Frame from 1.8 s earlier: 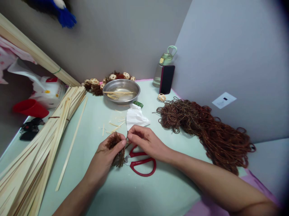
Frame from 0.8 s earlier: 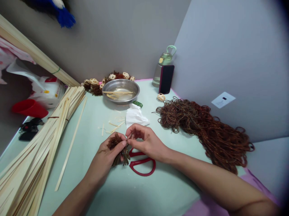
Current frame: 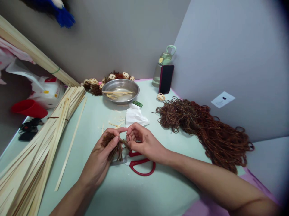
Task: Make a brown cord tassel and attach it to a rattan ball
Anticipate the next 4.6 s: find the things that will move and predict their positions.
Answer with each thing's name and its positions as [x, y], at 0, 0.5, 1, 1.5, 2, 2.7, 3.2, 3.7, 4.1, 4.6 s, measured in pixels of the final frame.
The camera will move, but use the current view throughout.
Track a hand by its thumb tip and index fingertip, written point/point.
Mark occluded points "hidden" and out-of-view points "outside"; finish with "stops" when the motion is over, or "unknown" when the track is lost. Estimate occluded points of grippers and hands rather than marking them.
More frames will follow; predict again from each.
left hand: [121, 135]/[120, 137] [127, 140]/[125, 143] [121, 135]/[119, 138] [126, 140]/[124, 139] [123, 137]/[120, 132] [125, 137]/[123, 138] [124, 137]/[122, 140] [125, 137]/[124, 139] stops
right hand: [128, 146]/[128, 136] [129, 146]/[128, 136] [127, 146]/[129, 137] [126, 136]/[130, 133] [122, 145]/[126, 146] [126, 136]/[127, 140] [126, 136]/[132, 144] [124, 139]/[129, 139] [127, 141]/[127, 137] [127, 144]/[127, 134]

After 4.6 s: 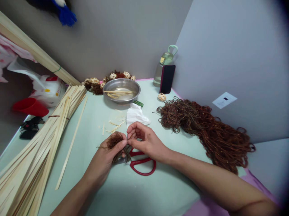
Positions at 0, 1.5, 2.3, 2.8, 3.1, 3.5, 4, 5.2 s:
left hand: [127, 138]/[126, 141] [121, 134]/[120, 138] [126, 139]/[125, 136] [125, 136]/[124, 134] [124, 136]/[127, 132] [130, 141]/[127, 133] [131, 143]/[129, 135] [126, 137]/[125, 139]
right hand: [128, 143]/[128, 134] [128, 142]/[129, 133] [127, 137]/[128, 140] [126, 137]/[129, 138] [124, 141]/[128, 143] [125, 139]/[129, 140] [126, 137]/[130, 139] [126, 136]/[130, 140]

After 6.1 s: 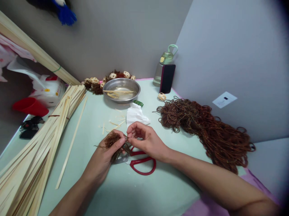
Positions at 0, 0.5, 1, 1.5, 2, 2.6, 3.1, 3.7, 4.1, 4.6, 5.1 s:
right hand: [129, 142]/[128, 135] [128, 139]/[130, 131] [127, 134]/[132, 142] [125, 137]/[128, 140] [124, 141]/[128, 142] [127, 141]/[130, 142] [125, 142]/[128, 141] [127, 143]/[128, 142] [126, 136]/[130, 141] [128, 140]/[131, 137] [129, 143]/[130, 137]

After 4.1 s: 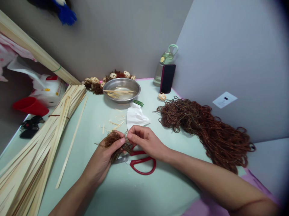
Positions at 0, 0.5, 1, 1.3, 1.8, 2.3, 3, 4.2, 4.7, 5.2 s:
right hand: [126, 136]/[130, 141] [128, 140]/[131, 137] [129, 143]/[130, 137] [128, 139]/[131, 135] [125, 138]/[128, 141] [128, 138]/[129, 139] [126, 135]/[130, 139] [129, 141]/[128, 135] stops

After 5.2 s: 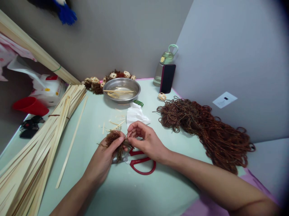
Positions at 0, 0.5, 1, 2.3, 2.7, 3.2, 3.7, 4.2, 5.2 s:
right hand: [128, 140]/[128, 133] [129, 142]/[128, 133] [129, 141]/[129, 132] [129, 143]/[128, 132] [129, 143]/[128, 133] [128, 132]/[130, 131] [126, 138]/[127, 141] [129, 132]/[128, 137] [126, 136]/[131, 145]

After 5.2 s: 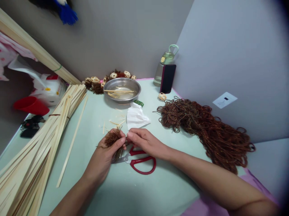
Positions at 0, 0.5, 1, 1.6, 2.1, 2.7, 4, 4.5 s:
right hand: [126, 135]/[131, 145] [127, 137]/[130, 138] [128, 140]/[127, 136] [128, 140]/[130, 133] [128, 135]/[129, 133] [125, 136]/[128, 138] [127, 144]/[128, 136] [131, 137]/[132, 136]

